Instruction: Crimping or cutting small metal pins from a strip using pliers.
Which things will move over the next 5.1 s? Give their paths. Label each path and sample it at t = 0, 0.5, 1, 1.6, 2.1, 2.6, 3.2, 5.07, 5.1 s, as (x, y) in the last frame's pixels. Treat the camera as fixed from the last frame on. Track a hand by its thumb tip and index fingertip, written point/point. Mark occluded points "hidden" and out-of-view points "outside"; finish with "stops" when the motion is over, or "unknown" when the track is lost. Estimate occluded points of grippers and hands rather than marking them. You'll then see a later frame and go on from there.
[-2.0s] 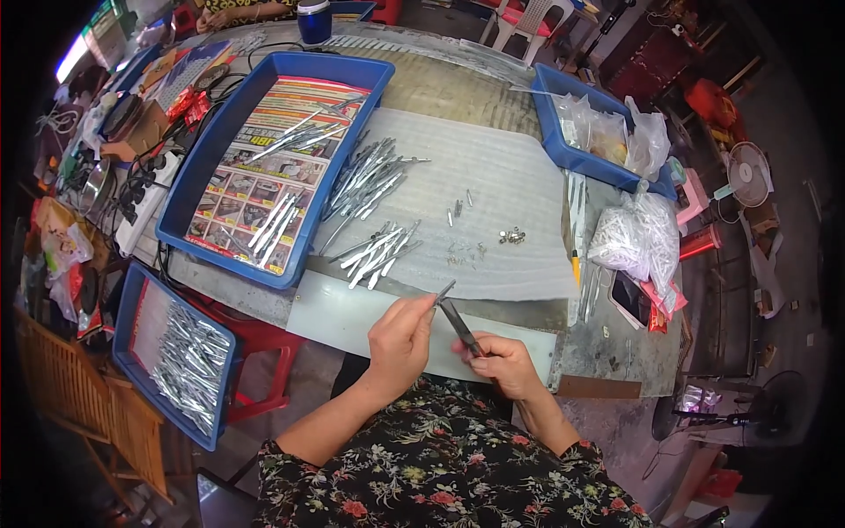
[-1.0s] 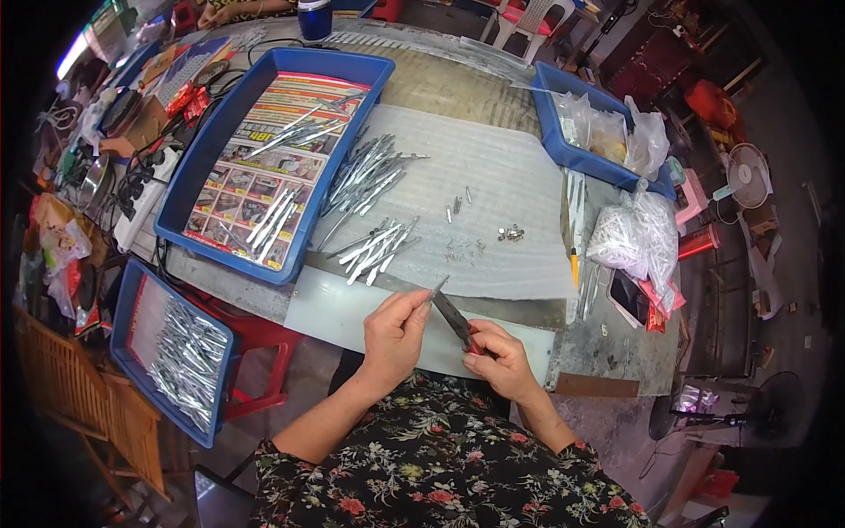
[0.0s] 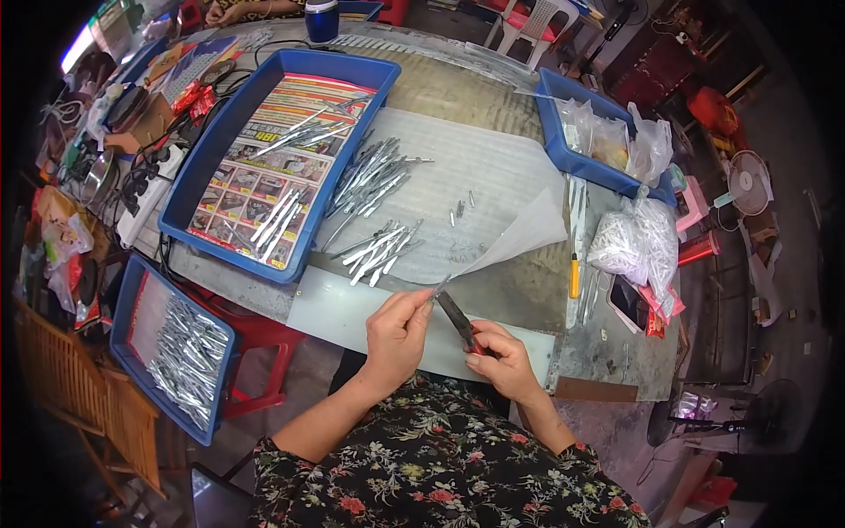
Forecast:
slim silver metal strip: hidden hidden hidden hidden (401, 255) (432, 299) stops
left hand: (428, 305)/(430, 292) (422, 299)/(425, 284) (384, 248)/(386, 247) (343, 228)/(347, 220) (395, 271)/(401, 255) (424, 311)/(432, 298) stops

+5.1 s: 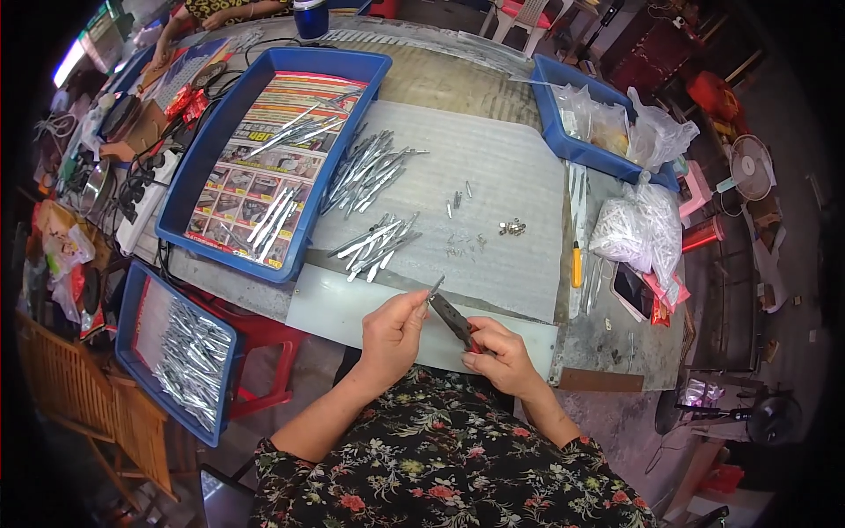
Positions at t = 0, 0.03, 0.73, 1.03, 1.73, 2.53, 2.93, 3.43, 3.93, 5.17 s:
red-handled pliers: (466, 334) (466, 334) (473, 328) (476, 328) (474, 329) (467, 335) (469, 337) (472, 333) (470, 336) (485, 336)
slim silver metal strip: (429, 296) (429, 295) (379, 226) hidden hidden hidden hidden hidden hidden hidden
slim silver metal strip: hidden hidden hidden hidden (376, 205) (429, 296) (432, 298) (432, 295) (433, 299) hidden
left hand: (424, 307)/(426, 294) (424, 308)/(426, 294) (375, 248)/(382, 238) (374, 224)/(378, 221) (376, 218)/(379, 211) (418, 310)/(428, 295) (424, 313)/(429, 297) (424, 310)/(432, 298) (425, 315)/(430, 299) (381, 175)/(383, 172)
right hand: (466, 361)/(475, 352) (466, 361)/(475, 352) (478, 355)/(473, 349) (480, 356)/(476, 350) (476, 358)/(475, 353) (468, 364)/(469, 351) (470, 361)/(472, 350) (474, 358)/(476, 350) (473, 363)/(480, 358) (489, 359)/(479, 352)

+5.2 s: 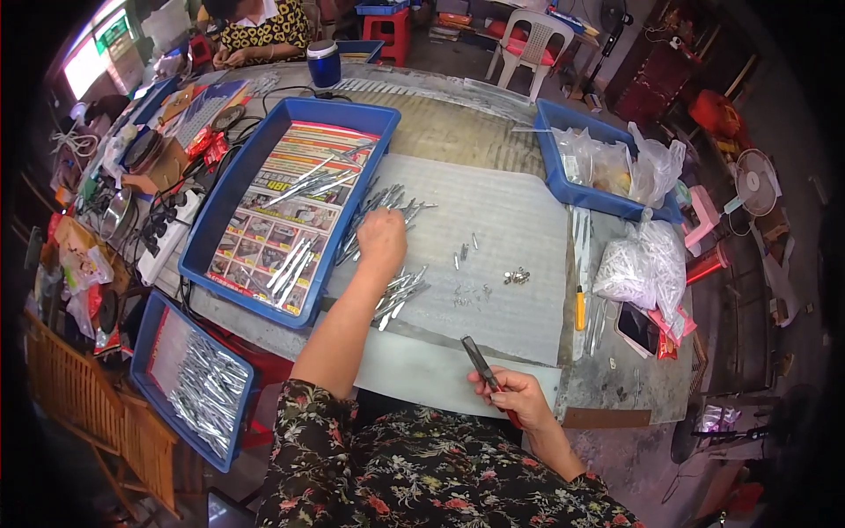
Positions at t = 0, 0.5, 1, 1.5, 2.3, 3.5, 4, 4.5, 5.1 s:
slim silver metal strip: hidden hidden (393, 244) (427, 336) (445, 342) (426, 314) hidden hidden hidden
left hand: (394, 227)/(395, 224) (393, 224)/(390, 223) (388, 258)/(394, 249) (423, 346)/(429, 330) (436, 352)/(437, 338) (417, 329)/(419, 315) (385, 290)/(384, 287) (391, 234)/(390, 232) (393, 227)/(391, 226)
right hand: (494, 400)/(484, 393) (487, 401)/(479, 395) (488, 401)/(484, 395) (474, 402)/(479, 393) (475, 404)/(472, 399) (480, 395)/(475, 394) (488, 399)/(488, 397) stops

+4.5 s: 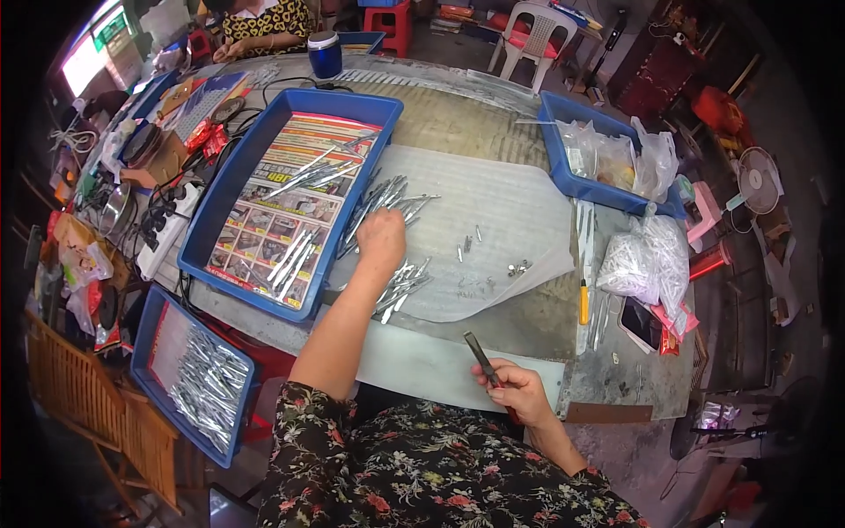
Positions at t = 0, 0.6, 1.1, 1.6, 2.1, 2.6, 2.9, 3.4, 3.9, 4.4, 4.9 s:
slim silver metal strip: hidden hidden (411, 209) (439, 319) (453, 330) (451, 324) (451, 328) (454, 332) (449, 330) (451, 337) hidden
left hand: (393, 227)/(392, 226) (396, 221)/(394, 220) (399, 224)/(398, 220) (435, 329)/(438, 318) (446, 343)/(449, 331) (445, 338)/(447, 324) (444, 339)/(446, 326) (445, 340)/(447, 327) (444, 340)/(444, 328) (444, 346)/(446, 332) (375, 284)/(378, 272)

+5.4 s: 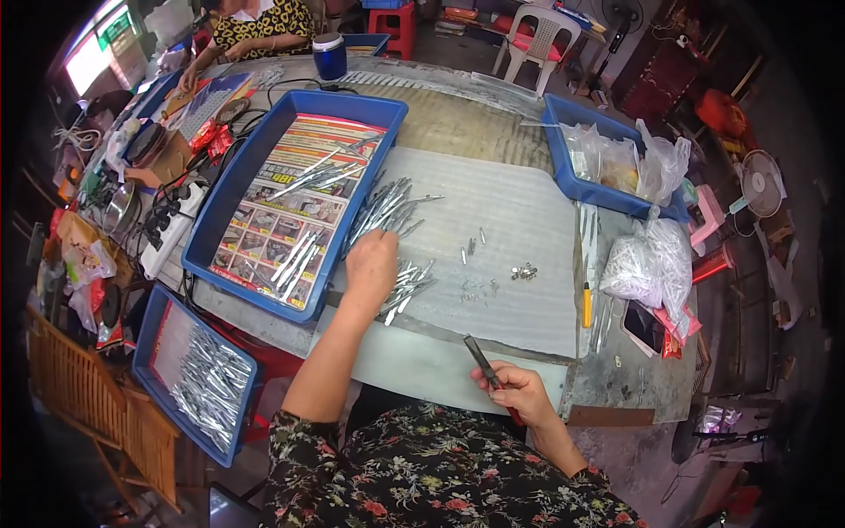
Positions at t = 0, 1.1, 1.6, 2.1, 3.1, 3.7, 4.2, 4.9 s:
left hand: (388, 251)/(389, 249) (440, 351)/(450, 337) (443, 356)/(453, 342) (445, 357)/(452, 342) (442, 356)/(449, 341) (438, 351)/(447, 339) (433, 344)/(438, 331) (385, 252)/(388, 249)

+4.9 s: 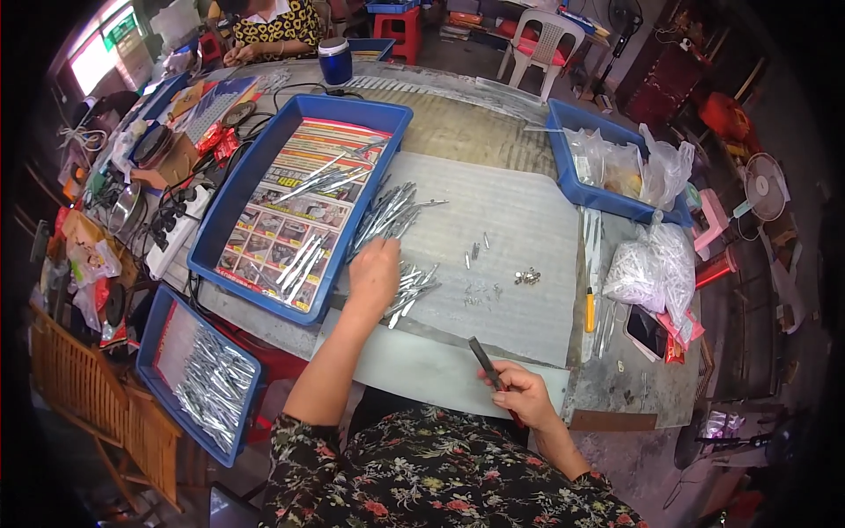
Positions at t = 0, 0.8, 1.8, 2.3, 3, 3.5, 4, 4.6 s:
slim silver metal strip: hidden (449, 314) (462, 336) (461, 342) (459, 338) (460, 344) (387, 283) hidden
left hand: (391, 256)/(393, 253) (442, 323)/(448, 308) (455, 351)/(457, 337) (454, 355)/(456, 343) (452, 352)/(453, 338) (451, 354)/(454, 340) (385, 298)/(385, 286) (381, 238)/(383, 234)

